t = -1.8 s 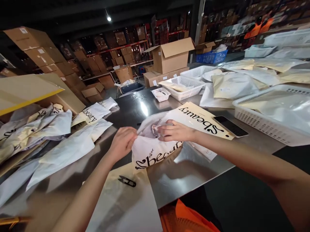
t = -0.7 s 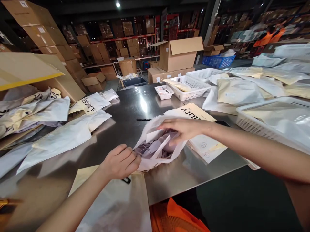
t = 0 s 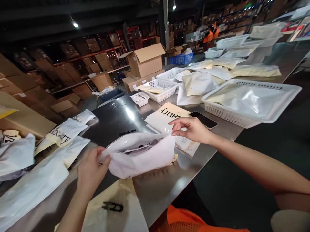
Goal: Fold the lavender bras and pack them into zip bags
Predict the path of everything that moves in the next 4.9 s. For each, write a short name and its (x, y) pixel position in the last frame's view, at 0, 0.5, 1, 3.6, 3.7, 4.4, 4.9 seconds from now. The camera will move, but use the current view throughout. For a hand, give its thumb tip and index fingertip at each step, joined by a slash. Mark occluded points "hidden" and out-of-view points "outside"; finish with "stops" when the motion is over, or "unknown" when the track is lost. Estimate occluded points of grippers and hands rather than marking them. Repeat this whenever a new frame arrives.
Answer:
stuffed white and cream zip bag: (139, 155) (151, 146) (155, 144) (137, 166) (136, 168) (126, 168) (126, 168)
black marker pen: (127, 133) hidden hidden (126, 129) (125, 126) (152, 132) (150, 140)
left hand: (107, 153)/(103, 148) (117, 143)/(116, 141) (114, 146)/(118, 148) (141, 165)/(139, 155) (133, 162)/(130, 153) (131, 164)/(135, 166) (152, 178)/(154, 173)
right hand: (172, 135)/(170, 126) (177, 123)/(170, 118) (113, 151)/(106, 146) (123, 125)/(126, 125) (125, 128)/(129, 129) (142, 121)/(155, 135) (136, 147)/(139, 144)

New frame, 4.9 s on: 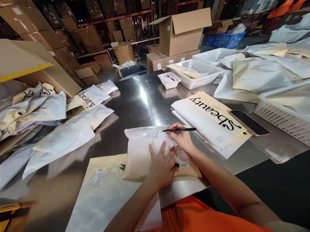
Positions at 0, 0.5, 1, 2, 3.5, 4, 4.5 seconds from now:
black marker pen: (180, 130) (175, 136) (177, 137) (177, 155) (115, 149) (165, 142) (236, 107)
left hand: (176, 168)/(177, 164) (175, 167)/(178, 164) (175, 168)/(175, 165) (171, 162)/(177, 156) (121, 152)/(128, 151) (158, 157)/(161, 156) (144, 172)/(135, 162)
right hand: (167, 133)/(169, 131) (166, 138)/(165, 137) (170, 137)/(169, 137) unknown

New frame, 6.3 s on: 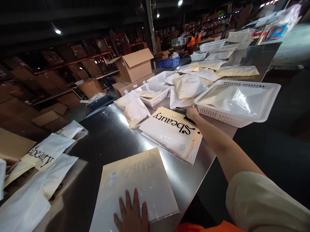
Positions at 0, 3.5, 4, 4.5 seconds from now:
flat empty Sbeauty zip bag: (133, 190) (89, 159) (13, 206) (35, 216)
right hand: (183, 113)/(185, 110) (111, 136)/(112, 140) (52, 199)/(50, 197) (126, 175)/(129, 169)

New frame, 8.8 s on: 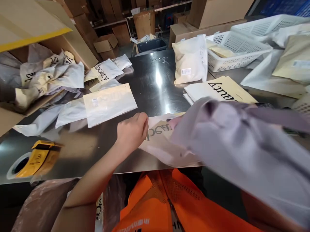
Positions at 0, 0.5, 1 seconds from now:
frosted Sbeauty zip bag with barcode label: (167, 139) (178, 139) (166, 138)
left hand: (144, 120)/(144, 122) (157, 131)/(157, 131) (150, 178)/(150, 172)

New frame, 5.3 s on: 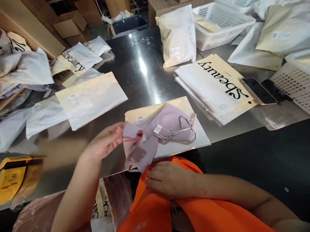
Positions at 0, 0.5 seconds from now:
left hand: (120, 130)/(130, 129) (101, 136)/(114, 136)

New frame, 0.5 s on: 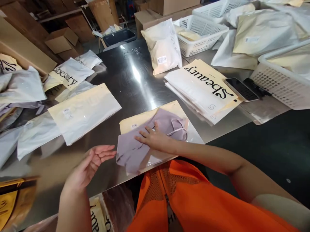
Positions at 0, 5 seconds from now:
frosted Sbeauty zip bag with barcode label: (159, 134) (169, 115)
lavender bra: (150, 140) (169, 119)
left hand: (96, 147)/(109, 146) (139, 146)/(135, 146)

